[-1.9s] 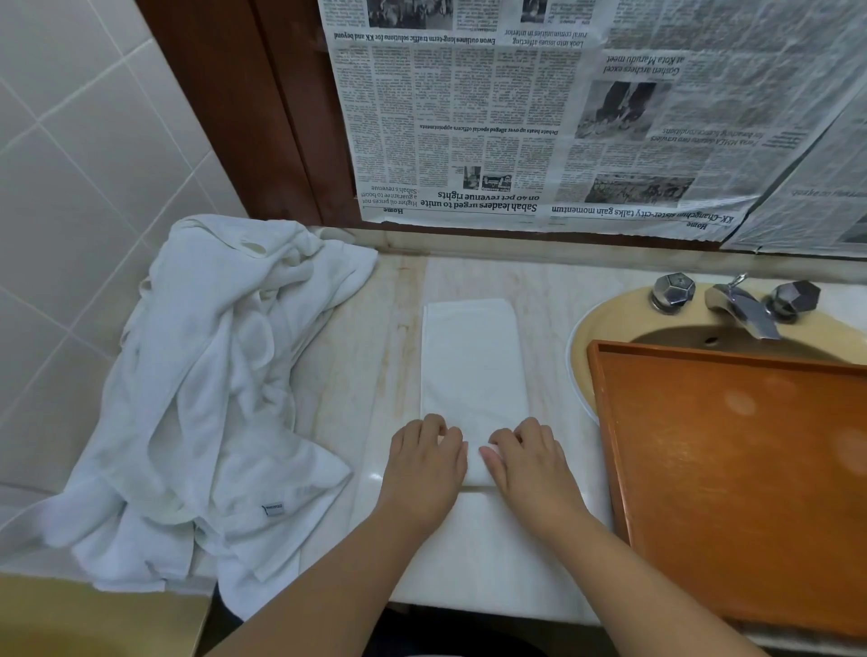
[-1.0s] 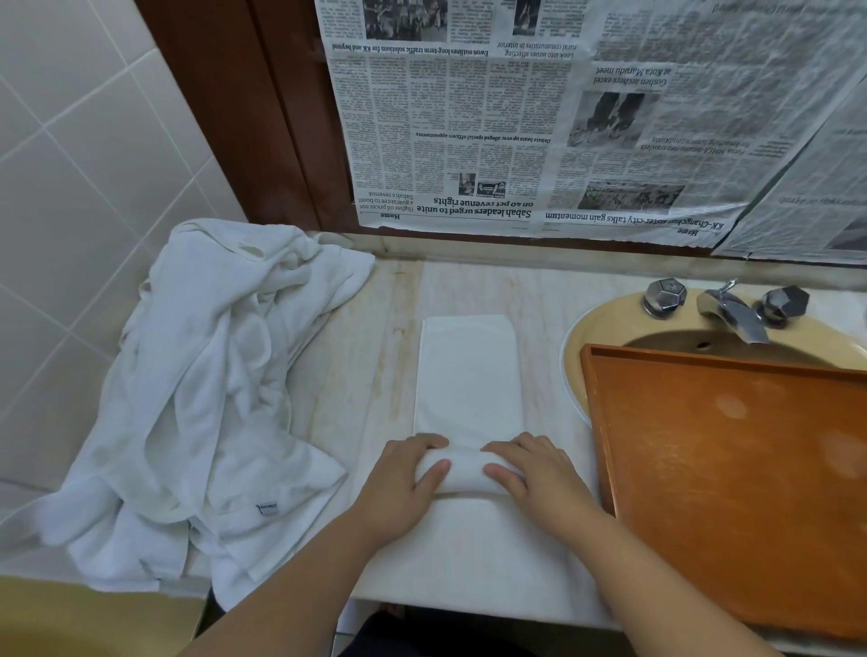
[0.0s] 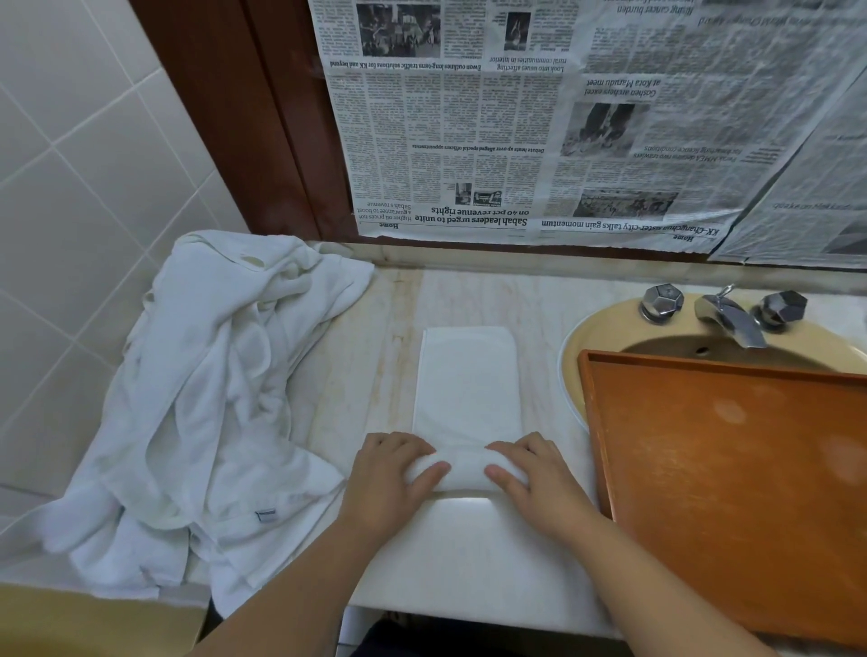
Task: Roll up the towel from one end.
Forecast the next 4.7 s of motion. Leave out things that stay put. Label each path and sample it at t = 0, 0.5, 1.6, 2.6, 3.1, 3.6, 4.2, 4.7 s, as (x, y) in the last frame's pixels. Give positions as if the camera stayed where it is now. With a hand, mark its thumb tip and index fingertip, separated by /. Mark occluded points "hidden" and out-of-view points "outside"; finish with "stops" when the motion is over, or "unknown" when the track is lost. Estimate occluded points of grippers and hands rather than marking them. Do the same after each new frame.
white hand towel: (467, 413) (465, 408) (464, 401) (471, 415) (475, 423) (471, 432) (480, 447) (479, 446)
left hand: (444, 467)/(433, 452) (436, 441)/(423, 429) (421, 423)/(422, 418) (430, 414)/(431, 417) (431, 428)/(433, 428) (434, 438)/(430, 444) (452, 467)/(440, 442) (454, 429)/(440, 438)
right hand: (492, 464)/(487, 446) (498, 436)/(507, 438) (497, 419)/(507, 419) (501, 413)/(513, 425) (497, 464)/(509, 445) (504, 426)/(521, 426) (504, 464)/(515, 456) (517, 421)/(526, 441)

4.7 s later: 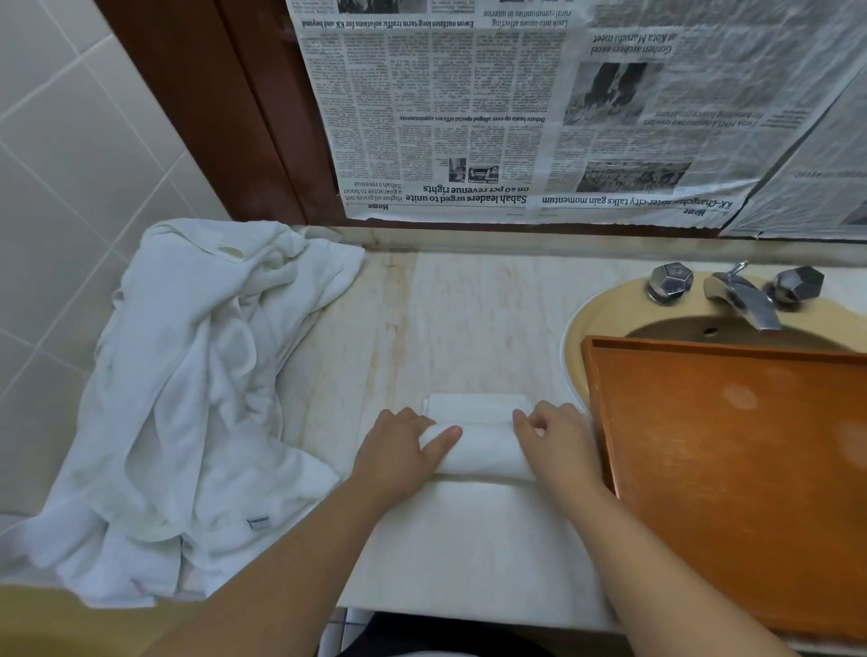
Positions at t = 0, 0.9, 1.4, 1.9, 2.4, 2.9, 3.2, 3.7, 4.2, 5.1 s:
white hand towel: (480, 442) (484, 429) (486, 416) (485, 411) (476, 431) (428, 368) (483, 378) (627, 354) (629, 381) (634, 390)
left hand: (453, 427)/(439, 434) (469, 432)/(449, 421) (452, 401)/(453, 389) (456, 440)/(462, 389) (464, 442)/(468, 398) (455, 344)/(423, 374) (487, 320)/(463, 324) (639, 266)/(602, 295) (631, 383)/(596, 373) (642, 427)/(617, 395)
right hand: (518, 414)/(528, 435) (512, 403)/(510, 415) (513, 382)/(517, 395) (494, 371)/(505, 387) (477, 449)/(485, 404) (465, 450)/(484, 408) (454, 397)/(517, 352) (626, 310)/(608, 344) (617, 366)/(631, 383) (621, 377)/(650, 367)

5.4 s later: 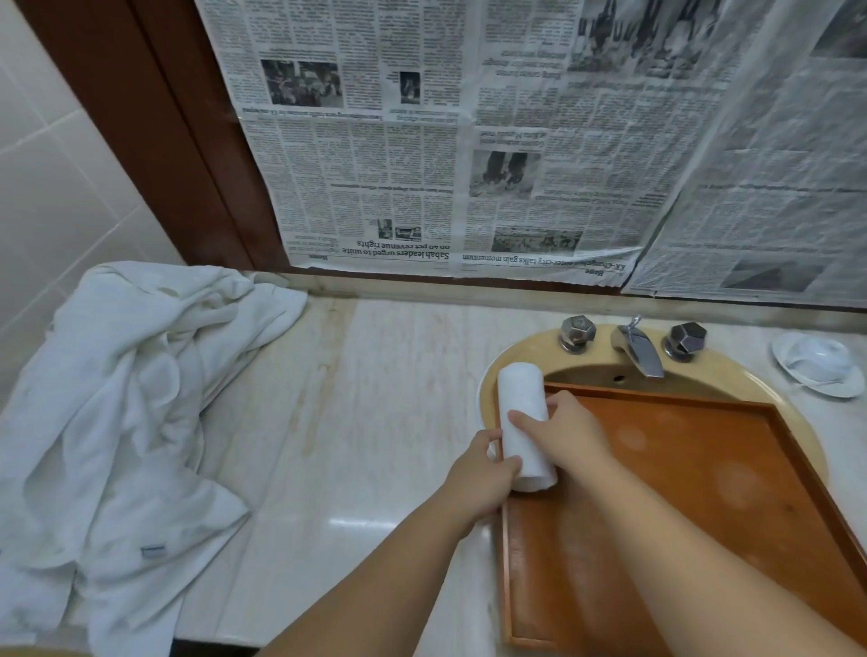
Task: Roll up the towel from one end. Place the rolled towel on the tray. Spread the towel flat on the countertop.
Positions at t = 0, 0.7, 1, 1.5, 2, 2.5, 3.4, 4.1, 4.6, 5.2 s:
white hand towel: hidden (67, 398) (55, 410) outside (158, 309) hidden hidden outside outside (341, 519)
left hand: (517, 457)/(504, 430) (89, 445)/(55, 425) (22, 446)/(16, 445) outside outside unknown
right hand: (513, 412)/(544, 408) (168, 420)/(176, 363) (97, 412)/(45, 368) outside (98, 102)/(181, 69) unknown

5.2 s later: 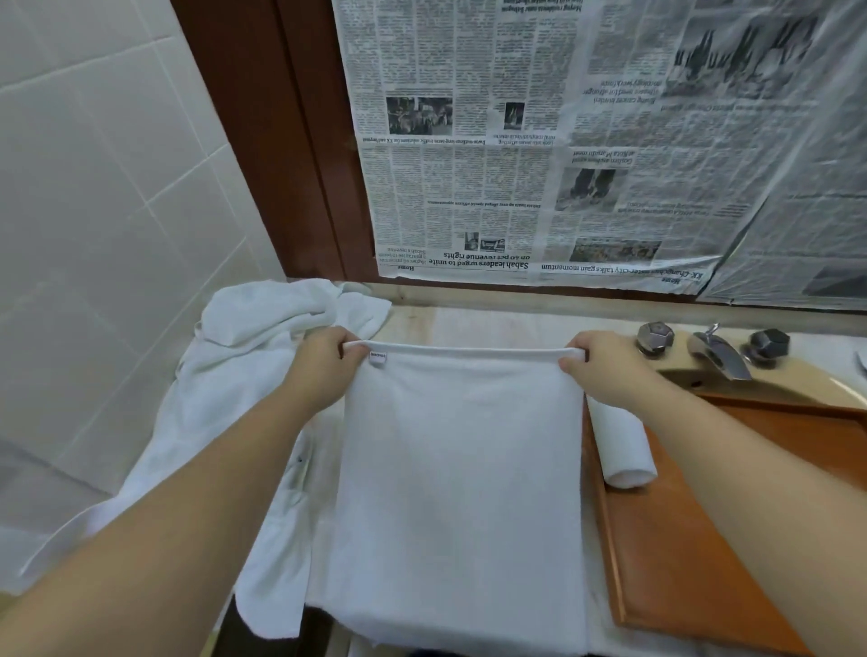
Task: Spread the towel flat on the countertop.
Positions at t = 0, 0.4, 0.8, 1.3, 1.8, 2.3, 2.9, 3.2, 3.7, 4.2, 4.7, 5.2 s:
white hand towel: (463, 494) (462, 446) (470, 417) (471, 406) (456, 406) (422, 394) (431, 414) (454, 424) (452, 422) (449, 416) (451, 426) (446, 449)
left hand: (361, 343)/(359, 354) (394, 327)/(391, 332) (406, 309)/(400, 312) (415, 306)/(399, 307) (550, 414)/(531, 423) (443, 384)/(450, 399) (402, 410)/(396, 431) (426, 418)/(413, 441) (410, 421)/(408, 441) (407, 419)/(406, 439) (405, 416)/(402, 434) (408, 460)/(405, 457)
right hand: (565, 357)/(566, 363) (543, 341)/(552, 341) (537, 324)/(554, 334) (533, 321)/(544, 331) (535, 297)/(540, 295) (479, 273)/(480, 276) (434, 335)/(440, 333) (467, 335)/(468, 318) (465, 322)/(471, 315) (466, 312)/(483, 309) (472, 315)/(481, 317) (482, 322)/(473, 316)

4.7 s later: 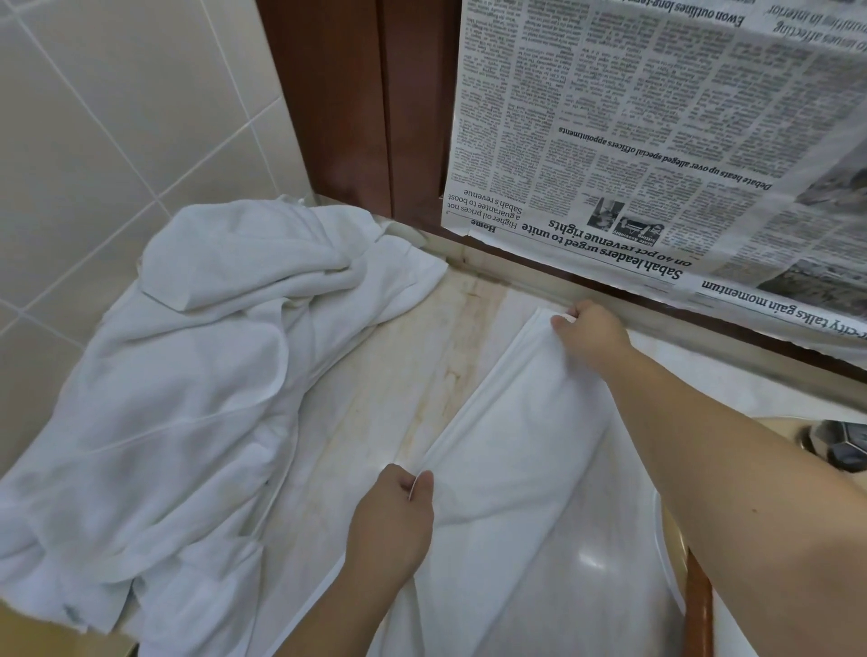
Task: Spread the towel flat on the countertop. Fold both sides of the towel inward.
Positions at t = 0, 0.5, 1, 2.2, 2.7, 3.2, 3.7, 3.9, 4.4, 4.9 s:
white hand towel: (488, 485) (472, 524) (458, 538) (461, 527) (471, 534) (465, 526) (473, 524) (480, 518) (495, 521) (513, 560)
left hand: (426, 466)/(416, 490) (414, 546)/(411, 543) (410, 619)/outside (457, 598)/(417, 538) (487, 609)/(424, 532) (489, 608)/(427, 530) (493, 620)/(444, 536) (487, 641)/(440, 554) (531, 633)/(473, 527) (506, 643)/(479, 549)
right hand: (558, 317)/(569, 322) (571, 335)/(559, 319) (561, 357)/(555, 350) (542, 357)/(544, 331) (488, 412)/(498, 362) (528, 368)/(531, 328) (492, 434)/(498, 376) (502, 419)/(505, 365) (529, 439)/(534, 388) outside

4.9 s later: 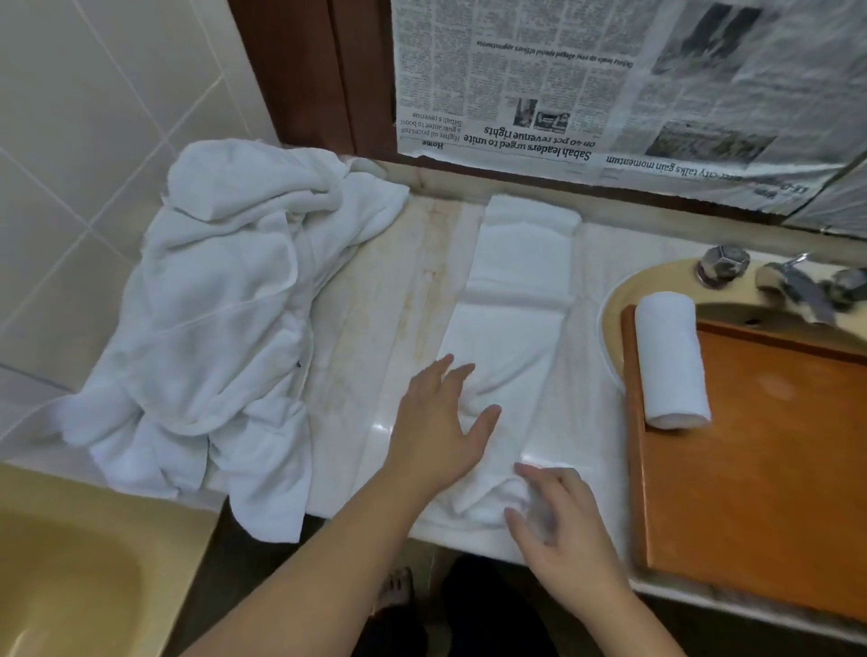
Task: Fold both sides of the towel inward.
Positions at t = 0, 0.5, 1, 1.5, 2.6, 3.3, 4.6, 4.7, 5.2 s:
white hand towel: (496, 359) (494, 362) (493, 380) (500, 390) (495, 386) (490, 400) (490, 405) (493, 400) (497, 380)
left hand: (499, 406)/(471, 363) (450, 500)/(443, 488) (417, 529)/(421, 500) (406, 528)/(422, 509) (429, 512)/(409, 464) (424, 509)/(407, 487) (446, 488)/(431, 453) (487, 492)/(449, 437) (520, 458)/(461, 397)
right hand: (508, 511)/(513, 468) (524, 491)/(530, 488) (500, 554)/(515, 508) (511, 577)/(525, 527) (466, 512)/(471, 462) (421, 572)/(446, 495) (506, 507)/(518, 473) (492, 450)/(501, 410) (488, 337)/(499, 305)

